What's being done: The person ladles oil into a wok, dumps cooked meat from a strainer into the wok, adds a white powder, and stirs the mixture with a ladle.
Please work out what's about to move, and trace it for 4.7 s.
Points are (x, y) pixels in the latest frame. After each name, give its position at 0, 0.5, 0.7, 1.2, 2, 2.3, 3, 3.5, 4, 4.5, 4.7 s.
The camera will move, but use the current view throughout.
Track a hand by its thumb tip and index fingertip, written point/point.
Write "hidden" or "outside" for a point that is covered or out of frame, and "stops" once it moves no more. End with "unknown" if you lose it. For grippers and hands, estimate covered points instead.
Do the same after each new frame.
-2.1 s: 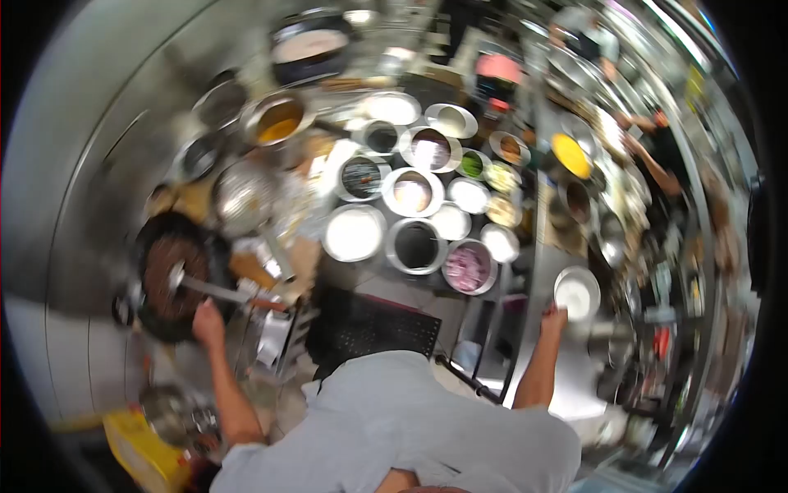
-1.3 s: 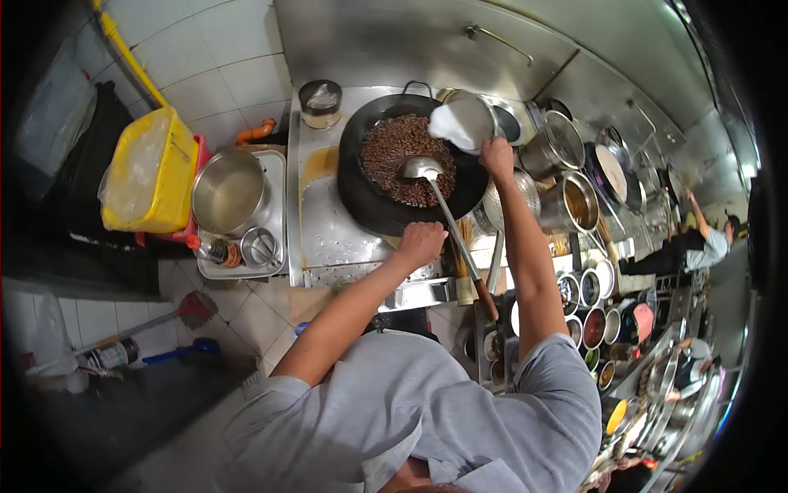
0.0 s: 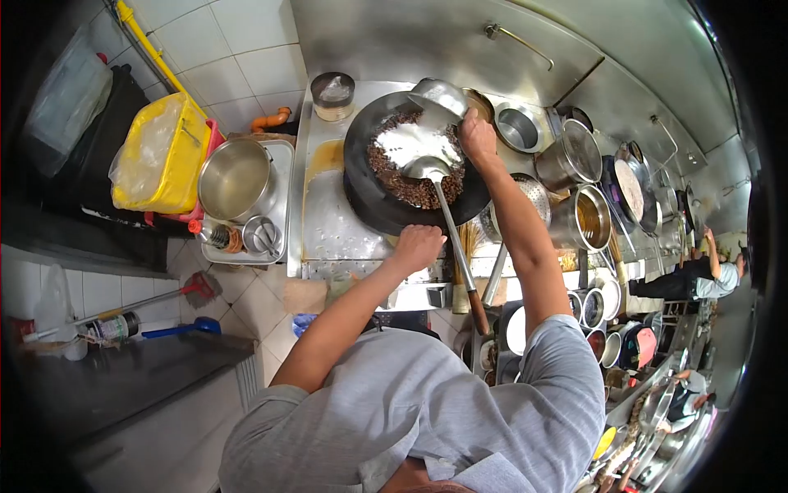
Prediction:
small steel bowl: (440, 101) (443, 93) (450, 119) (467, 120) (519, 460) outside hidden hidden hidden hidden hidden
long steel ladle with wooden handle: (451, 226) (451, 226) (451, 226) (451, 226) (451, 226) (451, 226) (448, 223) (478, 185) (470, 174) (475, 220) (469, 219)
large black wok: (417, 164) (410, 161) (409, 161) (412, 160) (448, 188) (454, 195) (428, 169) stops
right hand: (466, 119)/(472, 118) (469, 114)/(475, 107) (472, 131)/(478, 125) (486, 136)/(491, 139) (500, 457)/(496, 453) outside/(488, 489) (461, 278)/(481, 253) (485, 241)/(494, 214) (495, 205)/(488, 185) (504, 273)/(505, 245) (494, 260)/(489, 244)

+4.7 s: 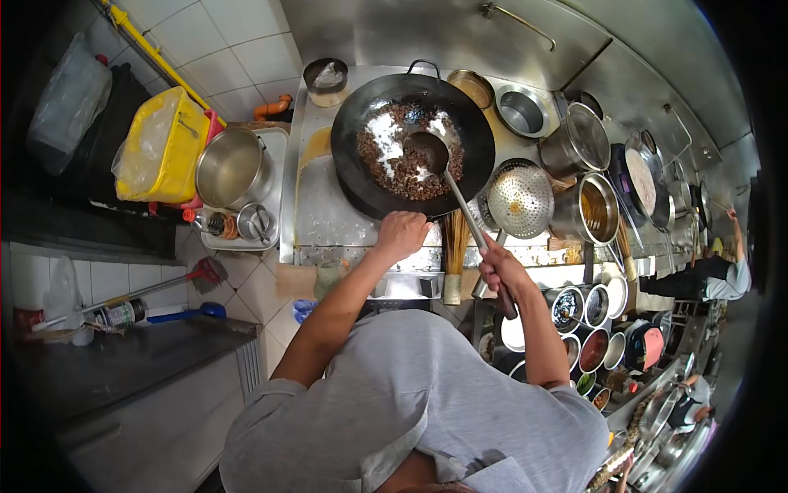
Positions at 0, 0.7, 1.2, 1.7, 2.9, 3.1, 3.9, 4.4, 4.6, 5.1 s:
long steel ladle with wooden handle: (462, 206) (442, 150) (461, 206) (453, 193) (450, 189) (454, 173) (450, 209) (458, 157) (457, 141) (462, 192)
right hand: (482, 251)/(480, 233) (455, 185)/(455, 158) (500, 271)/(495, 236) (468, 231)/(468, 214) (463, 220)/(459, 207) (459, 217)/(465, 195) (467, 252)/(466, 234) (467, 199)/(470, 178) (461, 173)/(468, 151) (516, 229)/(492, 209)

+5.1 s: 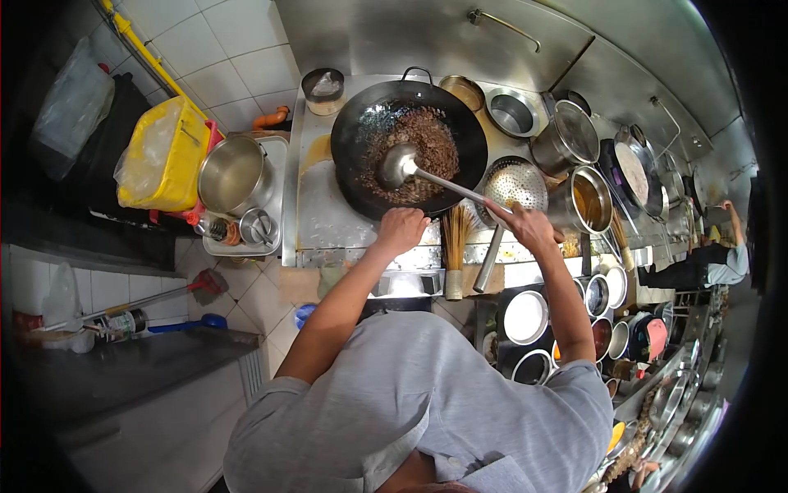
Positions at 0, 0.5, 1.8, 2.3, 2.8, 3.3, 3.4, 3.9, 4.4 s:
long steel ladle with wooden handle: (458, 190) (475, 222) (448, 179) (455, 143) (444, 190) (446, 187) (445, 181) (474, 173) (450, 209)
right hand: (512, 219)/(488, 201) (514, 278)/(506, 246) (467, 204)/(461, 195) (462, 183)/(468, 163) (472, 237)/(470, 206) (462, 214)/(457, 203) (457, 210)/(458, 196) (477, 243)/(491, 209) (475, 279)/(478, 247)

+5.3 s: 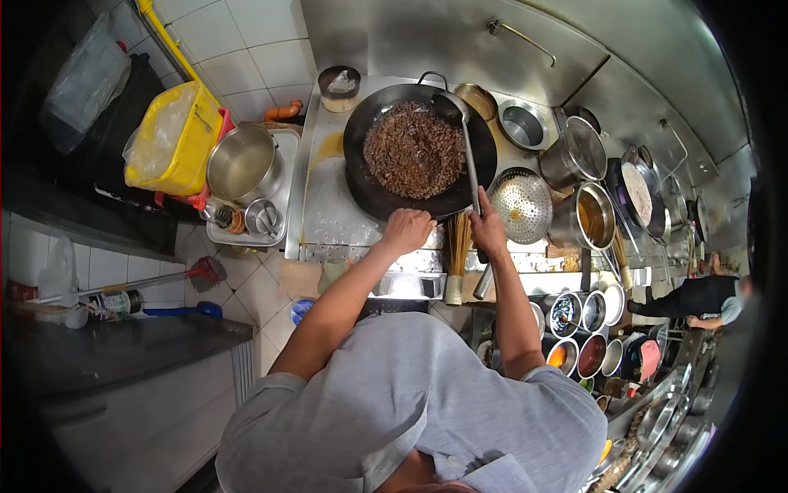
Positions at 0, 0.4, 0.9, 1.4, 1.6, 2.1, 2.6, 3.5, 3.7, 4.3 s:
long steel ladle with wooden handle: (470, 166) (463, 151) (465, 194) (463, 210) (459, 196) (460, 165) (444, 201) (466, 183) (464, 205) (461, 194)
right hand: (470, 213)/(481, 187) (468, 195)/(476, 169) (519, 249)/(504, 216) (490, 256)/(484, 242) (481, 238)/(476, 225) (469, 212)/(475, 186) (473, 265)/(474, 236) (469, 242)/(480, 216) (477, 272)/(483, 246) (484, 238)/(478, 227)

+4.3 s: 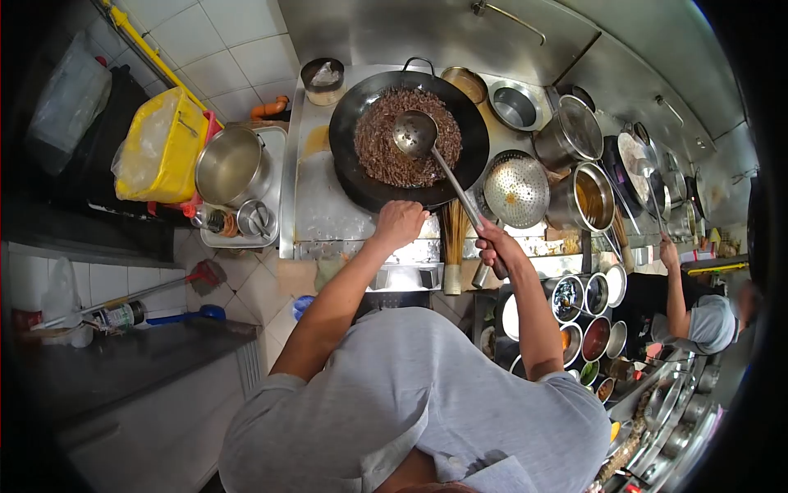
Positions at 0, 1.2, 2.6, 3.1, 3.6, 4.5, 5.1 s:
long steel ladle with wooden handle: (453, 182) (447, 201) (440, 197) (448, 154) (441, 175) (452, 158) (443, 193)
right hand: (479, 227)/(473, 215) (494, 277)/(493, 239) (464, 244)/(463, 226) (463, 208)/(468, 183) (464, 234)/(468, 207) (462, 212)/(469, 188) (471, 271)/(474, 241)

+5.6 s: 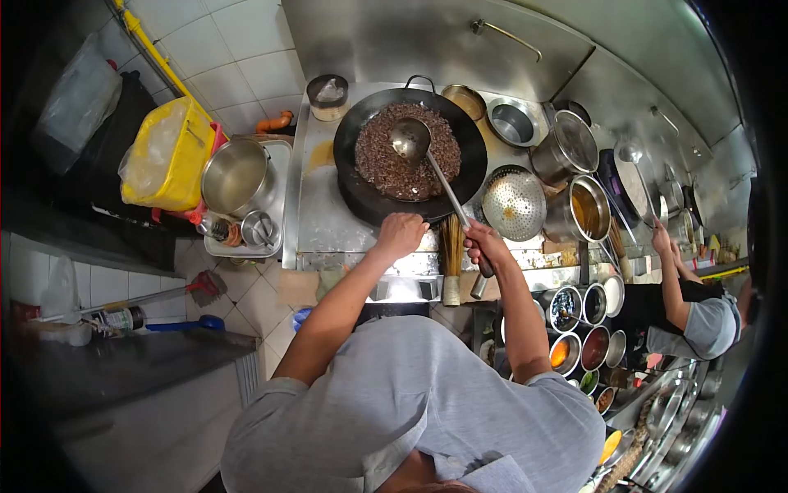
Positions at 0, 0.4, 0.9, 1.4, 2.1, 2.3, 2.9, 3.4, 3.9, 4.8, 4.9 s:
long steel ladle with wooden handle: (447, 189) (446, 149) (445, 206) (454, 244) (440, 253) (438, 255) (452, 251) (480, 242) (465, 190) (439, 202) (441, 193)
large black wok: (410, 157) (409, 157) (410, 156) (435, 177) (448, 210) (446, 211) (430, 175) (429, 162) (415, 158) (408, 156) (409, 156)
left hand: (426, 225)/(415, 228) (427, 226)/(416, 228) (427, 225)/(416, 230) (427, 224)/(413, 223) (443, 235)/(429, 228) (442, 234)/(428, 227) (427, 225)/(414, 222) stops
right hand: (465, 229)/(460, 219) (454, 197)/(463, 174) (496, 258)/(483, 231) (457, 289)/(457, 270) (444, 286)/(446, 269) (443, 289)/(444, 270) (457, 302)/(458, 276) (501, 297)/(494, 269) (477, 255)/(481, 229) (467, 249)/(460, 235) (469, 235)/(462, 225)

